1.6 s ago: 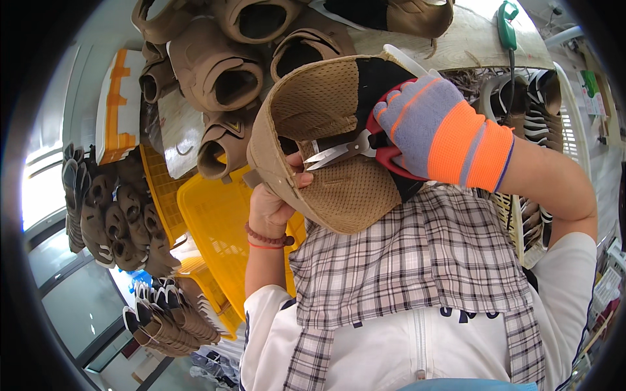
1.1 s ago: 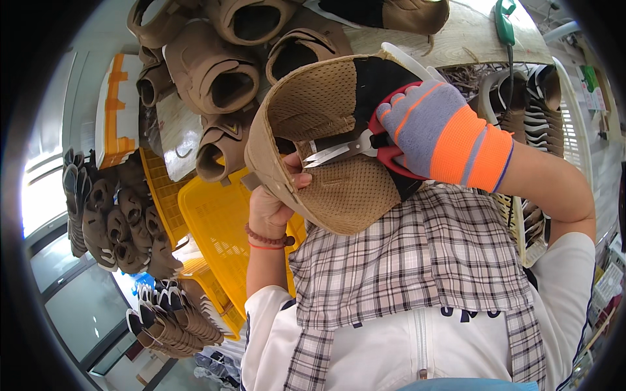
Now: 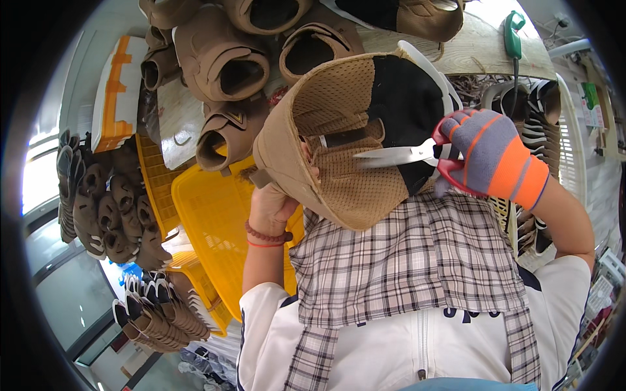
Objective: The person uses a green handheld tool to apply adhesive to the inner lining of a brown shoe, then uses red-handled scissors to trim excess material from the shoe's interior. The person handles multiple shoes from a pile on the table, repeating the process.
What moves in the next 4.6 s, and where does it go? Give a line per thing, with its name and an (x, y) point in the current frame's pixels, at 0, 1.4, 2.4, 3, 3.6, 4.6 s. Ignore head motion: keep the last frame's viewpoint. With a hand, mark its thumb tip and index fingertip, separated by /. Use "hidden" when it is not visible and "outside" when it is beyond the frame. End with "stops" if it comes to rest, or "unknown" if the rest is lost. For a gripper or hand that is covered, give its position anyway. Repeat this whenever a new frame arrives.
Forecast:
red-handled scissors: (426, 152) (422, 137) (375, 148) (397, 137) (371, 126) (497, 96)
brown shoe upper with black toe: (347, 139) (350, 136) (345, 138) (350, 133) (349, 136) (401, 108)
left hand: (303, 168)/(302, 145) (318, 175)/(319, 156) (316, 175)/(320, 154) (289, 142)/(290, 126) (264, 128)/(275, 116) (346, 82)/(360, 54)
right hand: (442, 164)/(445, 141) (444, 155)/(450, 130) (403, 173)/(413, 139) (415, 155)/(433, 149) (399, 141)/(421, 149) (431, 176)/(415, 95)

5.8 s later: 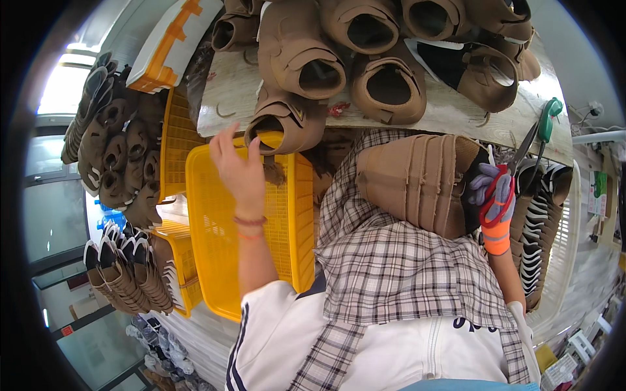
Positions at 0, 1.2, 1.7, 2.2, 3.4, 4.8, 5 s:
red-handled scissors: (509, 174) (476, 146) (467, 140) (480, 144) (459, 207) (438, 185) (433, 183)
brown shoe upper with black toe: (462, 186) (470, 208) hidden hidden hidden hidden hidden
brown shoe upper with black toe: (286, 121) (309, 143) (404, 151) (409, 152) (405, 166) stops
left hand: (253, 142)/(243, 125) (261, 183)/(274, 152) (352, 174)/(369, 152) (352, 173)/(369, 155) (365, 180)/(370, 156) (362, 189)/(366, 171) (363, 190)/(365, 171)
right hand: (503, 175)/(481, 167) (486, 162)/(495, 132) (487, 154)/(489, 119) (492, 151)/(495, 114) (470, 223)/(481, 196) (454, 197)/(468, 179) (455, 192)/(465, 177)

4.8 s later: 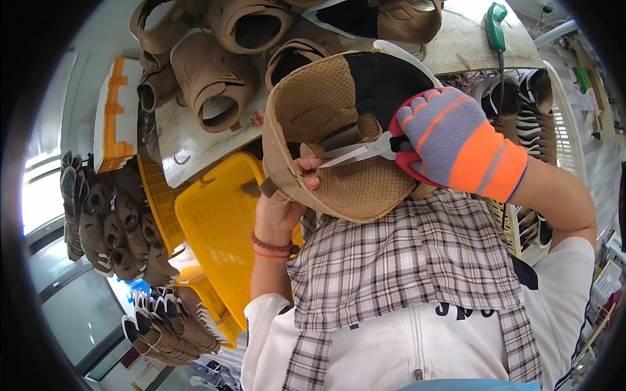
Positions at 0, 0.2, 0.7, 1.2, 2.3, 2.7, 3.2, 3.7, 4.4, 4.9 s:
red-handled scissors: (382, 147) (377, 147) (404, 127) (407, 139) (382, 154) (408, 134) (395, 137) (380, 136) (496, 90) (496, 125)
brown shoe upper with black toe: (347, 135) (346, 136) (352, 141) (353, 149) (351, 148) (354, 147) (359, 158) (358, 159) (377, 123) (473, 134)
left hand: (311, 182)/(310, 162) (312, 183)/(309, 162) (315, 185)/(312, 163) (318, 188)/(317, 167) (318, 190)/(316, 167) (318, 185)/(314, 160) (289, 140)/(295, 122) (283, 139)/(294, 131) (304, 107)/(320, 95) (279, 151)/(288, 149)
right hand: (406, 152)/(414, 126) (406, 146)/(410, 125) (422, 148)/(423, 102) (430, 148)/(423, 108) (408, 166)/(410, 137) (434, 150)/(438, 128) (399, 150)/(444, 151) (380, 152)/(432, 158) (473, 185)/(440, 110) (465, 140)/(478, 115)

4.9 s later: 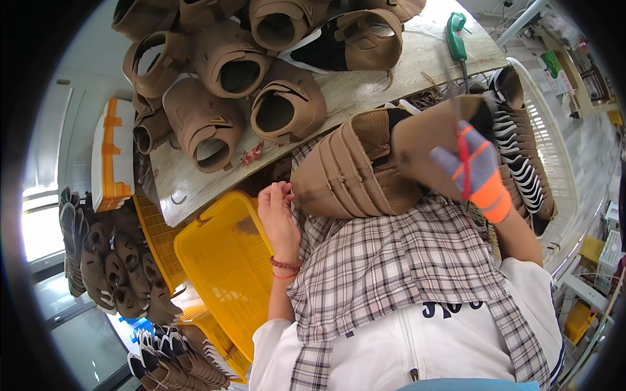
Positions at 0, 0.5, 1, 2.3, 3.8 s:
red-handled scissors: (461, 132) (402, 134) (431, 123) (351, 108) (367, 171)
brown shoe upper with black toe: (440, 145) (423, 155) (408, 147) (419, 184) hidden
brown shoe upper with black toe: (203, 123) (203, 123) (203, 123) (289, 158) (296, 168)
left hand: (269, 185)/(277, 182) (291, 183)/(303, 170) (218, 164)/(209, 157) (212, 218)/(225, 184) (225, 221)/(244, 187)
right hand: (434, 151)/(443, 126) (380, 167)/(382, 144) (422, 138)/(407, 131) (379, 108)/(349, 69) (391, 181)/(389, 146)

